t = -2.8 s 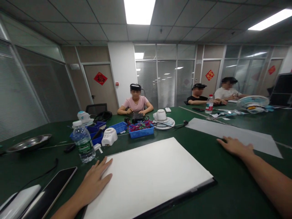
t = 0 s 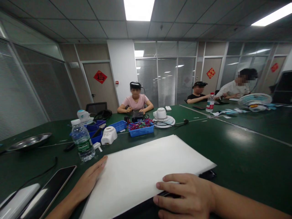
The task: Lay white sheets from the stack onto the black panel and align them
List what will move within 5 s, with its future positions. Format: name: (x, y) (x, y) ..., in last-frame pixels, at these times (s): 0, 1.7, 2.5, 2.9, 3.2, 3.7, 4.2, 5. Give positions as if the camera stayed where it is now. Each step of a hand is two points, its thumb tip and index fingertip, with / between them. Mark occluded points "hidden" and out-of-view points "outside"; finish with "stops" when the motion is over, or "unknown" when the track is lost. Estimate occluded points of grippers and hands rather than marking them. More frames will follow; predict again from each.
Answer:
black flat panel: (153, 195) (236, 153) (212, 172) (158, 179) (152, 177) stops
opaque white sheet: (147, 170) hidden (253, 157) (253, 157) (253, 157) (238, 151) (159, 178) (151, 176)
translucent film sheet: (148, 170) hidden hidden hidden hidden hidden (245, 139) (245, 139)
left hand: (104, 162)/(107, 157) (109, 172)/(110, 156) (108, 170)/(111, 157) (105, 167)/(111, 159) (111, 177)/(115, 163) (113, 171)/(115, 160) (115, 176)/(116, 157) (113, 175)/(119, 164)
right hand: outside/(161, 214) (249, 135)/(246, 126) (241, 163)/(230, 150) unknown

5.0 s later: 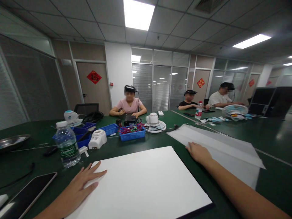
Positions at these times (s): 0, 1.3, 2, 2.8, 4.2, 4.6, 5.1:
translucent film sheet: (219, 143) (219, 143) (219, 143) (219, 143) (145, 182) (139, 181) (135, 180)
translucent film sheet: (217, 153) (144, 183) (138, 182) hidden hidden hidden hidden
translucent film sheet: hidden (210, 160) (215, 160) (142, 180) hidden hidden hidden
left hand: (98, 182)/(106, 171) (87, 173)/(100, 168) (93, 182)/(100, 174) (96, 181)/(101, 166) (98, 181)/(101, 165) (95, 180)/(102, 165) (95, 179)/(102, 166)
right hand: (188, 150)/(189, 145) (144, 207)/(138, 202) (181, 152)/(183, 148) outside/(136, 211) outside/(144, 218) (156, 183)/(154, 178) outside/(138, 202)

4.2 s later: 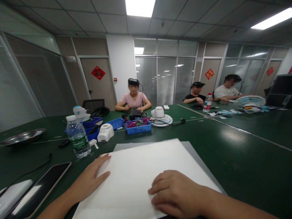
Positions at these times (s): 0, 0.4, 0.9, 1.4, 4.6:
opaque white sheet: (145, 175) (145, 175) (145, 175) (144, 173) (236, 135)
translucent film sheet: (157, 175) (151, 174) (148, 173) (142, 172) hidden
left hand: (108, 171)/(110, 157) (105, 170)/(111, 157) (105, 169)/(111, 157) (104, 166)/(108, 156) (101, 163)/(110, 157)
right hand: (158, 210)/(155, 209) (165, 175)/(163, 170) (167, 217)/(148, 193) outside/(148, 212) unknown

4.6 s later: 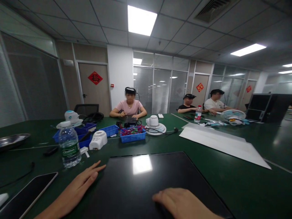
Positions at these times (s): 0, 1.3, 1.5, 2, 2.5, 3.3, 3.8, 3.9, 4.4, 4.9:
translucent film sheet: hidden (222, 154) (221, 154) (216, 158) (162, 171) (135, 177) (138, 181) (138, 181) (138, 181) hidden
translucent film sheet: hidden hidden hidden hidden (212, 151) (212, 151) (212, 151) (212, 151) (220, 159) (145, 179)
left hand: (96, 172)/(105, 166) (98, 180)/(103, 169) (100, 180)/(104, 168) (98, 181)/(102, 169) (95, 176)/(96, 164) (98, 179)/(97, 166) (98, 180)/(100, 169) stops

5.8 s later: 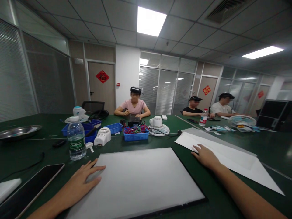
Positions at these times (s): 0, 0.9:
opaque white sheet: (226, 155) (161, 179)
right hand: (193, 153)/(195, 148) (143, 218)/(138, 204)

